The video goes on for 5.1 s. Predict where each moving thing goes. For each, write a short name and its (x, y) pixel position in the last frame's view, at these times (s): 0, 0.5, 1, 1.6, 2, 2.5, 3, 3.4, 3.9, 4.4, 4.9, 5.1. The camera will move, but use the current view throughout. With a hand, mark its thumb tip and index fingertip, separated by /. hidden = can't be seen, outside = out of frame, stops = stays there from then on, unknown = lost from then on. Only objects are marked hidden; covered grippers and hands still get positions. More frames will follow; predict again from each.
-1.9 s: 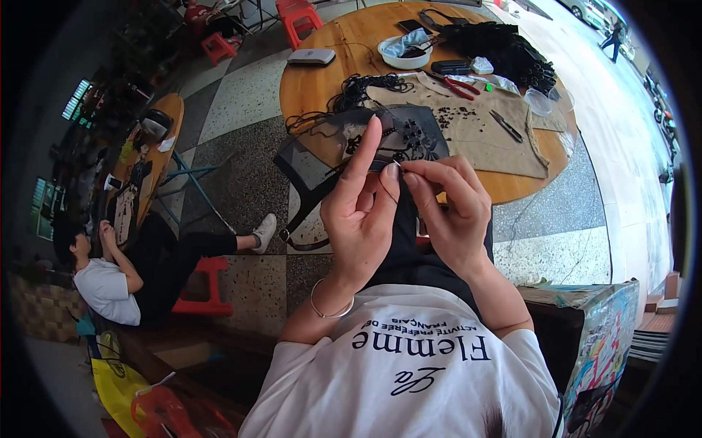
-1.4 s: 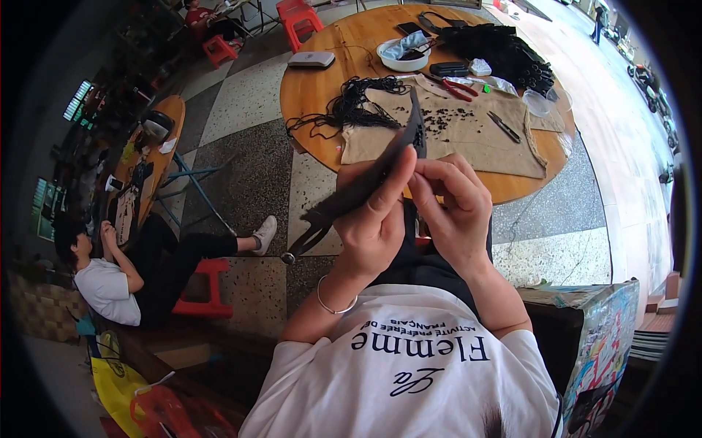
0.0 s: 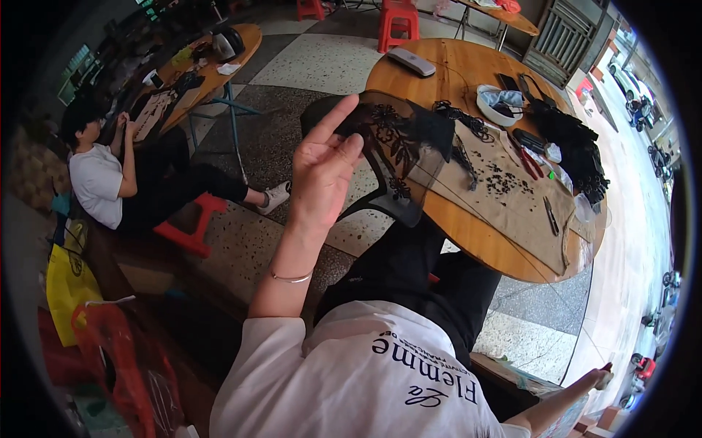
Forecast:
black embroidered mesh shoe upper with strap: (386, 148) (350, 146) (475, 215) (472, 223) (476, 236) (465, 216) (346, 157) (313, 135) (338, 146) (420, 168) stops
sewing needle with black thread: (609, 365) (616, 337) hidden hidden hidden (487, 220) hidden hidden hidden (509, 187) (505, 184) (500, 176)
left hand: (362, 142)/(357, 99) (327, 140)/(318, 100) (471, 228)/(473, 166) (466, 231)/(473, 178) (468, 241)/(474, 192) (467, 231)/(475, 183) (352, 160)/(328, 129) (296, 144)/(269, 124) (320, 146)/(295, 117) (411, 176)/(398, 134) (407, 177)/(394, 139) (408, 176)/(395, 139)
right hand: (609, 357)/(607, 354) (619, 343)/(620, 340) (467, 225)/(465, 207) (472, 226)/(470, 204) (472, 229)/(470, 205) (497, 229)/(508, 210) (644, 357)/(647, 350) (609, 374)/(609, 371) (610, 314)/(614, 308) (512, 194)/(513, 189) (510, 190)/(510, 187) (509, 186)/(508, 181)

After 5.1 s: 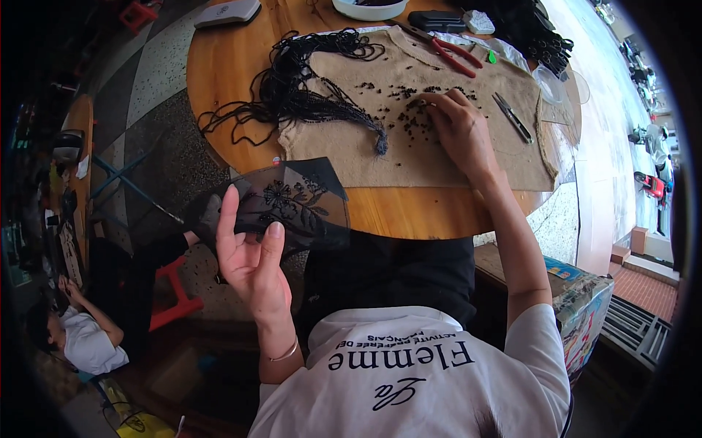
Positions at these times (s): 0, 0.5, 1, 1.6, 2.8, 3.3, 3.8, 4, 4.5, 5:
black embroidered mesh shoe upper with strap: (280, 204) (323, 203) (320, 268) (405, 222) (149, 271) (265, 304) (397, 295) (398, 292) (405, 291) (392, 272)
sewing needle with black thread: (417, 100) (343, 236) (363, 287) hidden (616, 231) hidden hidden hidden hidden hidden
left hand: (277, 225)/(232, 187) (338, 232)/(283, 172) (362, 287)/(294, 244) (406, 300)/(299, 206) (124, 310)/(112, 263) (282, 334)/(190, 267) (395, 336)/(355, 262) (399, 336)/(363, 259) (402, 340)/(381, 259) (400, 315)/(370, 238)
right hand: (436, 108)/(431, 100) (373, 248)/(362, 236) (390, 299)/(382, 294) (434, 211)/(419, 206) (626, 224)/(622, 221) (568, 173)/(562, 153) (393, 292)/(383, 254) (395, 286)/(381, 250) (396, 287)/(390, 241) (427, 266)/(420, 226)

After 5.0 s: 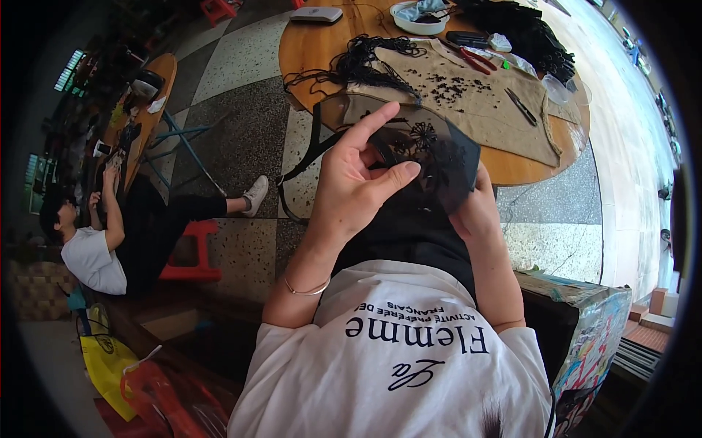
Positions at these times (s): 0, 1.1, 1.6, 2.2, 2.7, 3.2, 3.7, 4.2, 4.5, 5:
black embroidered mesh shoe upper with strap: (417, 151) (252, 156) (256, 147) (331, 131) (331, 133) (330, 133) (328, 132) (330, 131) (333, 124) (350, 107)
sewing needle with black thread: hidden hidden hidden (438, 130) (435, 129) (433, 131) (431, 127) (419, 116) (429, 117) (368, 124)
left hand: (421, 172)/(403, 110) (238, 151)/(210, 150) (244, 152)/(216, 143) (330, 140)/(295, 113) (331, 143)/(299, 115) (329, 143)/(297, 116) (328, 142)/(296, 116) (334, 137)/(298, 111) (343, 137)/(307, 107) (368, 130)/(324, 84)
right hand: (444, 159)/(440, 133) (658, 239)/(658, 233) (645, 208)/(649, 198) (449, 137)/(446, 132) (446, 136)/(444, 131) (444, 139)/(440, 134) (442, 134)/(439, 129) (434, 130)/(423, 117) (440, 125)/(435, 119) (386, 138)/(378, 122)

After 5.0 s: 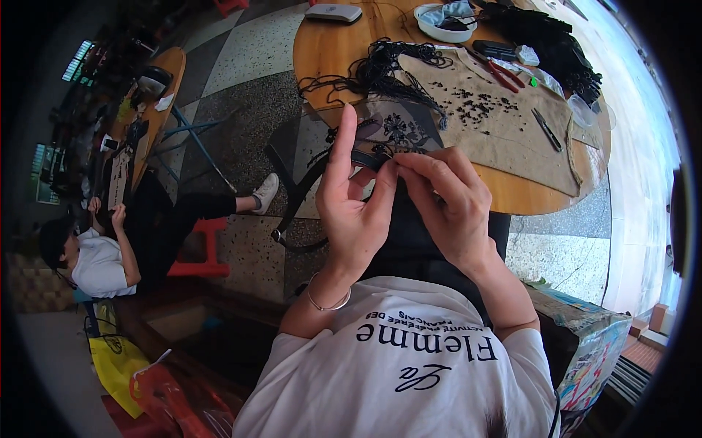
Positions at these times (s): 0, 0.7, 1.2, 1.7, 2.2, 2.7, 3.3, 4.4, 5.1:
black embroidered mesh shoe upper with strap: (373, 137) (413, 132) (413, 133) (283, 127) (295, 160) (426, 177) (431, 179) (441, 181) (424, 173)
sewing needle with black thread: (393, 158) hidden hidden (647, 262) hidden hidden hidden hidden (486, 161)
left hand: (392, 162)/(344, 108) (417, 162)/(357, 92) (417, 158)/(358, 83) (276, 139)/(227, 98) (292, 168)/(252, 120) (428, 198)/(388, 118) (435, 202)/(398, 121) unknown
right hand: (410, 173)/(405, 157) (484, 140)/(476, 125) (525, 144)/(518, 131) (654, 253)/(654, 248) (650, 230)/(651, 219) (433, 198)/(427, 168) (443, 190)/(435, 160) (453, 186)/(442, 168) (493, 176)/(497, 161)

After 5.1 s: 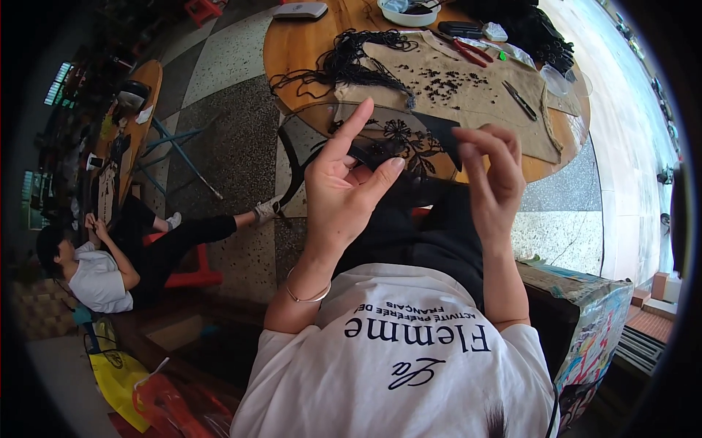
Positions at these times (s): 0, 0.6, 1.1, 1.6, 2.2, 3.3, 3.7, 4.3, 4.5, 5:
black embroidered mesh shoe upper with strap: (389, 148) (290, 135) (237, 152) (325, 126) (365, 126) hidden hidden (363, 129) (362, 129) (363, 115)
sewing needle with black thread: (452, 130) (627, 170) (567, 148) (500, 133) (454, 103) (452, 105) (451, 105) (451, 105) (450, 104) (413, 125)
left hand: (401, 161)/(371, 101) (308, 134)/(270, 106) (220, 157)/(198, 154) (322, 138)/(280, 110) (369, 142)/(336, 109) unknown
right hand: (460, 144)/(463, 129) (636, 186)/(638, 173) (640, 261)/(641, 271) (515, 142)/(513, 130) (465, 109)/(462, 101) unknown

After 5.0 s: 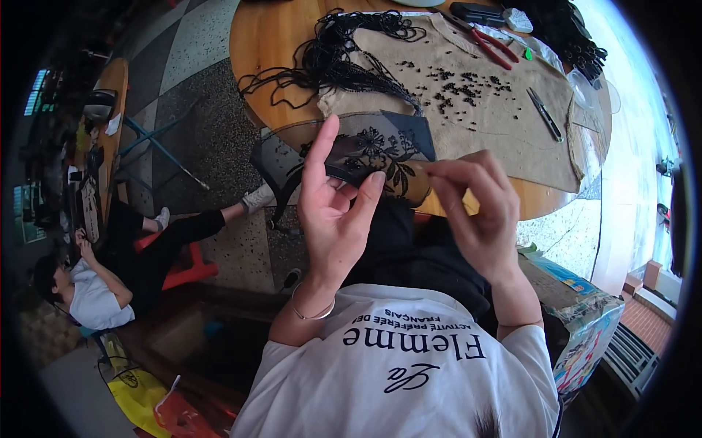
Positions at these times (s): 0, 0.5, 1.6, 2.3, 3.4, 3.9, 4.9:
black embroidered mesh shoe upper with strap: (356, 153) (357, 174) (413, 176) (207, 198) (399, 226) (405, 225) (309, 195)
sewing needle with black thread: (421, 168) (390, 198) hidden hidden hidden hidden (646, 262)
left hand: (379, 173)/(330, 116) (395, 208)/(328, 133) (413, 236)/(366, 133) (132, 236)/(160, 172) (398, 263)/(370, 174) (405, 263)/(380, 172) (332, 211)/(283, 150)
right hand: (445, 177)/(438, 163) (413, 222)/(411, 203) (479, 147)/(459, 140) (638, 243)/(634, 242) (411, 238)/(405, 197) (417, 228)/(410, 200) (654, 271)/(654, 263)

